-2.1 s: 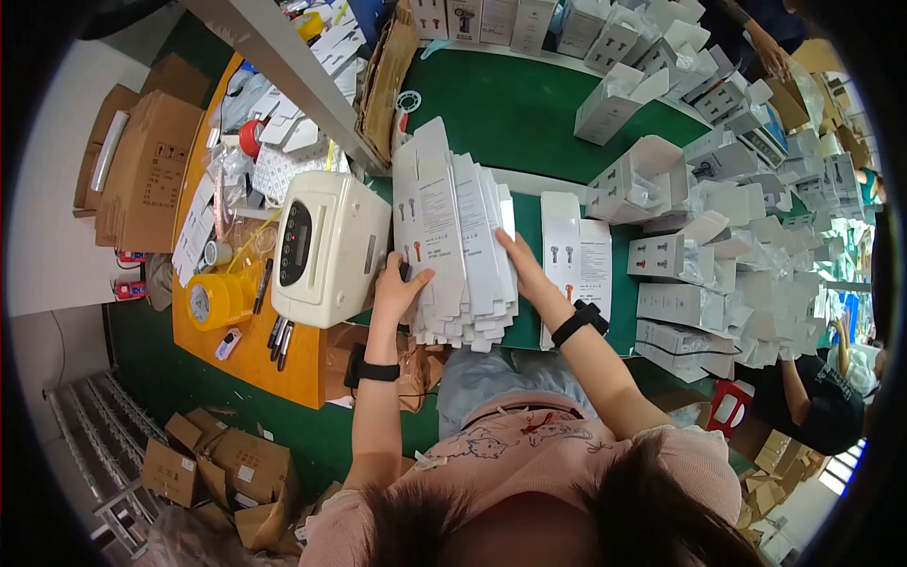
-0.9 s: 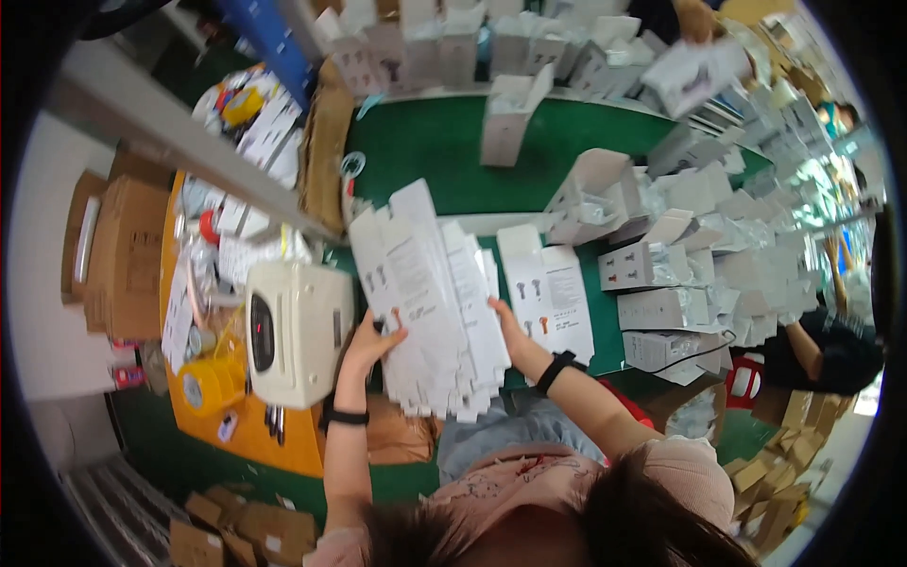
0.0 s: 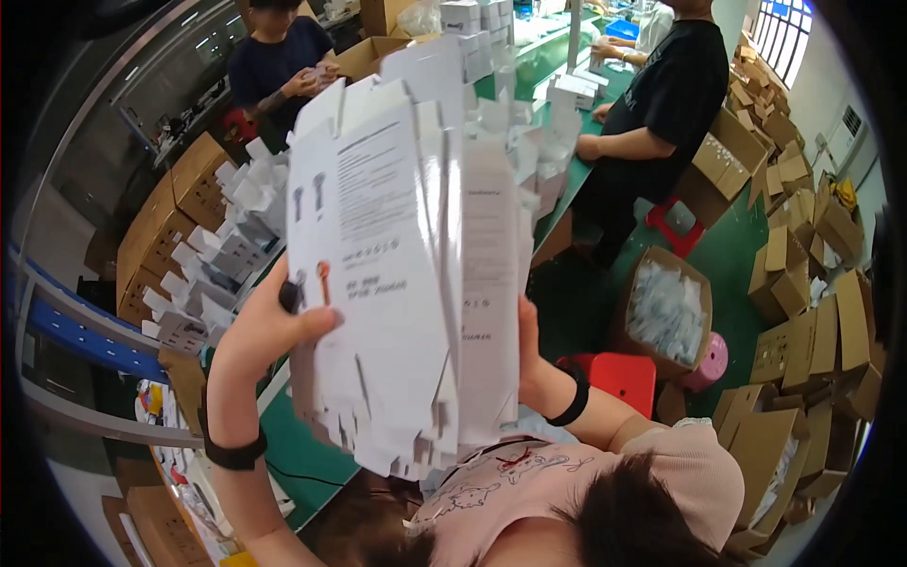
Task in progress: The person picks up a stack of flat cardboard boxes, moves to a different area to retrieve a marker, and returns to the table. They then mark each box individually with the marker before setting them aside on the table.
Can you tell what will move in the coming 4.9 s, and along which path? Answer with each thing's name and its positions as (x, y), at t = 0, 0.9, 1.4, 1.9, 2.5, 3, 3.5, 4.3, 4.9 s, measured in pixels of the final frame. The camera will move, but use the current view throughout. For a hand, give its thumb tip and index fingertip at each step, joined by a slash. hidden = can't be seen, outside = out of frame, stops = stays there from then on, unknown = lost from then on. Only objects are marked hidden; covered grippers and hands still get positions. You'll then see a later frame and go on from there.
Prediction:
thick uneven stack of flat white boxes: (404, 269) (608, 155) (614, 156) (605, 92) (530, 77) (530, 77) (530, 77) hidden hidden
black marker: (289, 295) (572, 116) (590, 125) (620, 143) (460, 308) (389, 376) (366, 367) (400, 355) (359, 361)
flat white printed box: (340, 382) (340, 382) (340, 382) (340, 382) (340, 382) (340, 382) (355, 376) (335, 397) (287, 437)
left hand: (339, 312)/(316, 247) (610, 126)/(580, 132) (624, 109)/(583, 116) (642, 146)/(617, 135) (446, 416)/(433, 387) (363, 421)/(339, 401) (374, 408)/(347, 407) (332, 432)/(313, 420) (378, 418)/(355, 413)
right hand: (516, 289)/(447, 286) (660, 167)/(632, 151) (658, 173)/(640, 158) (653, 118)/(635, 110) (421, 422)/(408, 410) (380, 387)/(373, 376) (351, 377)/(347, 369) (375, 354)/(377, 354) (341, 375)/(345, 375)

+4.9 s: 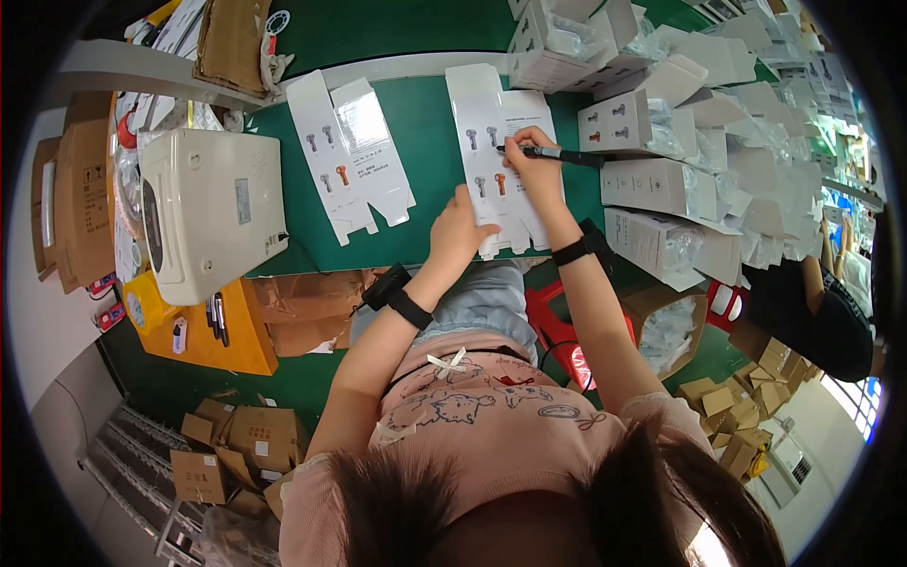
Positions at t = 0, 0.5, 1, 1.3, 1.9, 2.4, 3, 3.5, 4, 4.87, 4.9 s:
black marker: (550, 153) (548, 151) (540, 210) (532, 211) (562, 206) (583, 221) (551, 147) (549, 144) (553, 206) (591, 215) (599, 211)
flat white printed box: (506, 163) (506, 163) (506, 163) (506, 163) (506, 163) (369, 145) (351, 153) stops
flat white printed box: hidden hidden hidden hidden hidden (507, 158) (507, 158) (507, 158) (507, 158) (485, 158) (468, 160)
left hand: (494, 223)/(469, 190) (495, 229)/(470, 195) (493, 228)/(468, 192) (491, 223)/(469, 188) (482, 216)/(463, 188) (347, 208)/(330, 188) (492, 238)/(465, 225) (486, 234)/(470, 225) (488, 235)/(471, 227) (445, 235)/(433, 229) (427, 236)/(416, 231)
right hand: (506, 141)/(510, 145) (504, 141)/(508, 146) (499, 202)/(503, 205) (495, 203)/(500, 205) (525, 184)/(524, 190) (559, 192)/(554, 196) (510, 137)/(516, 144) (508, 133)/(513, 143) (511, 194)/(512, 199) (543, 184)/(540, 190) (561, 179)/(556, 184)

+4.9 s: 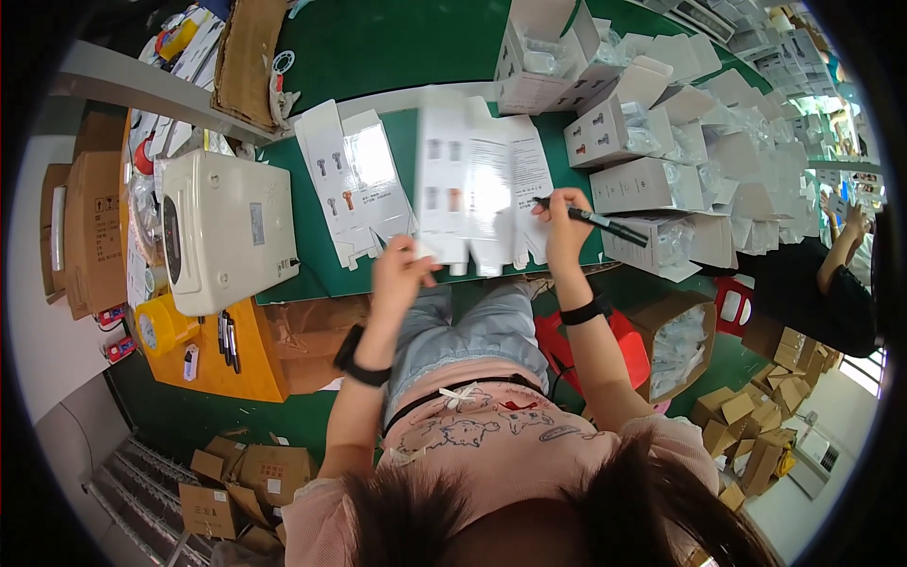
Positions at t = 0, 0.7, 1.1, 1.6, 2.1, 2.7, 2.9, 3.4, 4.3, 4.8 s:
black marker: (591, 218) (542, 173) (561, 190) (532, 234) (588, 218) (546, 177) (545, 178) (559, 215) (587, 190) (543, 183)
flat white printed box: (465, 184) (343, 191) (343, 191) (343, 191) (343, 191) (343, 191) (343, 191) (343, 191) (343, 191) hidden
flat white printed box: (529, 173) (529, 173) (529, 173) (529, 173) (482, 188) (353, 207) (353, 207) (353, 207) (353, 207) hidden
flat white printed box: hidden hidden hidden hidden (498, 185) (498, 185) (498, 185) (498, 185) (402, 184) (375, 178)
left hand: (430, 258)/(419, 254) (503, 255)/(472, 250) (491, 255)/(473, 249) (484, 252)/(471, 249) (442, 260)/(435, 256) (496, 260)/(469, 249) (498, 263)/(471, 249) (490, 261)/(468, 248) (376, 272)/(364, 262) (487, 265)/(473, 241)
right hand: (552, 192)/(548, 198) (502, 166)/(504, 172) (513, 177)/(514, 184) (495, 225)/(501, 227) (546, 197)/(543, 194) (508, 170)/(508, 173) (506, 172)/(506, 175) (516, 202)/(517, 206) (550, 170)/(548, 178) (504, 173)/(505, 177)

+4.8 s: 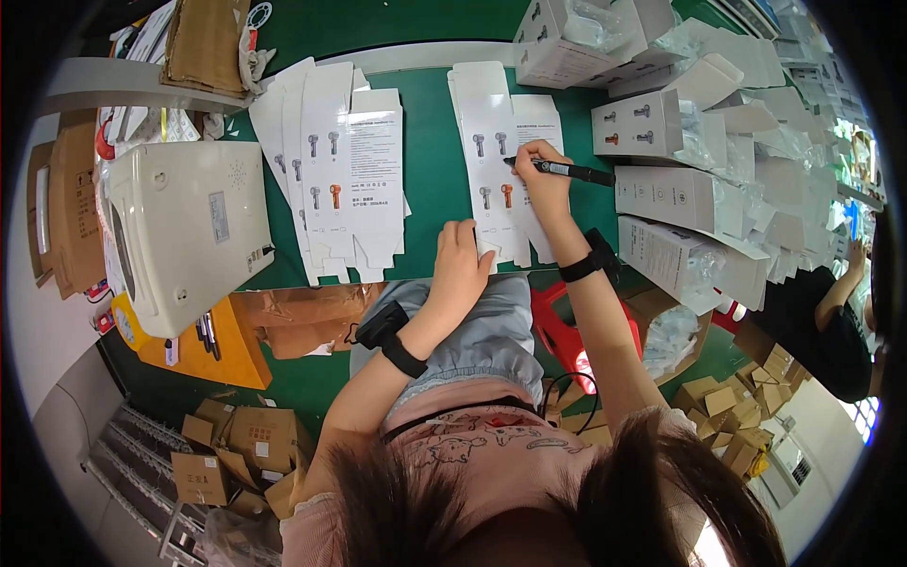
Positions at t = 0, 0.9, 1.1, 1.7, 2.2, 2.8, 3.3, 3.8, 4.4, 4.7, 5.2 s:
black marker: (561, 169) (555, 235) (547, 238) (562, 230) (630, 211) (560, 176) (570, 181) (551, 246) (580, 228) (595, 243) (514, 162)
flat white printed box: (509, 164) (509, 164) (509, 164) (509, 164) (426, 190) (351, 176) (351, 176) (351, 176) (351, 176) (351, 176) hidden
flat white printed box: hidden hidden hidden hidden (516, 173) (516, 173) (516, 173) (516, 173) (520, 175) (512, 193) (328, 155)
left hand: (488, 257)/(474, 228) (482, 248)/(473, 221) (480, 247)/(473, 219) (482, 243)/(474, 218) (366, 260)/(352, 232) (497, 252)/(485, 219) (493, 251)/(482, 218) (487, 247)/(476, 219) (486, 239)/(475, 213) (481, 233)/(476, 218) (345, 186)/(310, 151)
right hand: (517, 152)/(518, 156) (511, 219)/(513, 223) (505, 224)/(507, 225) (516, 218)/(516, 223) (598, 178)/(590, 186) (518, 157)/(519, 160) (528, 160)/(529, 162) (508, 231)/(510, 232) (536, 215)/(533, 222) (572, 219)/(566, 231) (514, 190)/(528, 181)

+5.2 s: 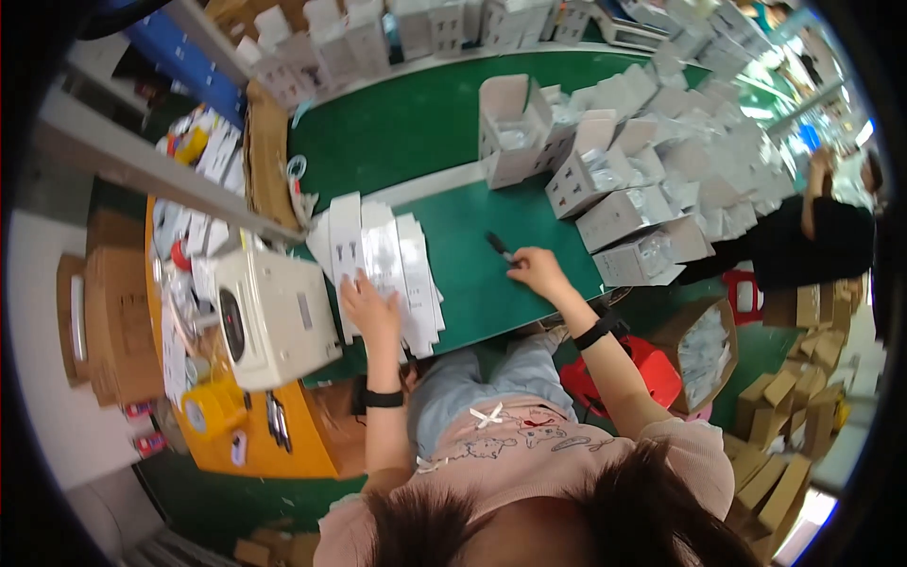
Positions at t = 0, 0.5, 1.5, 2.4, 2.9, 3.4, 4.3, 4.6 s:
black marker: (503, 249) (529, 275) (571, 527) (607, 502) (603, 499) (598, 503) (546, 518) (530, 526)
left hand: (390, 294)/(362, 270) (409, 276)/(408, 260) (578, 539)/(573, 531) (602, 504)/(604, 503) (595, 500)/(597, 500) (590, 504)/(592, 504) (544, 516)/(543, 516) (557, 515)/(561, 507)
right hand: (509, 269)/(517, 259) (518, 314)/(527, 309) (571, 525)/(583, 525) (554, 526)/(550, 522) (559, 523)/(561, 522) (559, 520)/(556, 521) (536, 515)/(541, 518) (535, 525)/(531, 529)

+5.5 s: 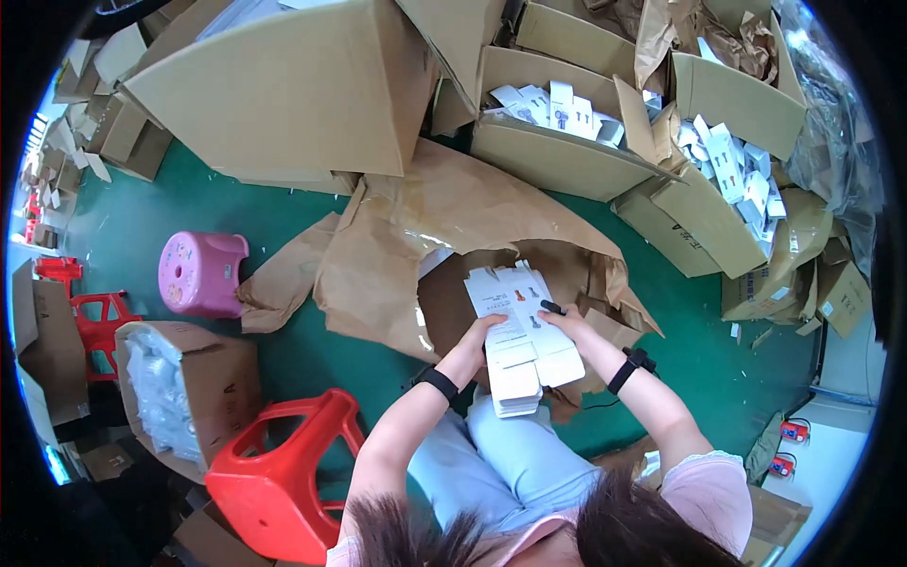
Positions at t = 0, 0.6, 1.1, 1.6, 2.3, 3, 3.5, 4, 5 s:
black marker: (553, 308) (629, 503) hidden hidden hidden hidden outside hidden hidden
neat stack of flat white boxes: (522, 333) (397, 529) hidden hidden hidden hidden outside stops
left hand: (507, 316)/(515, 316) (355, 555)/(366, 508) unknown
right hand: (538, 315)/(554, 309) (565, 524)/(578, 495) unknown

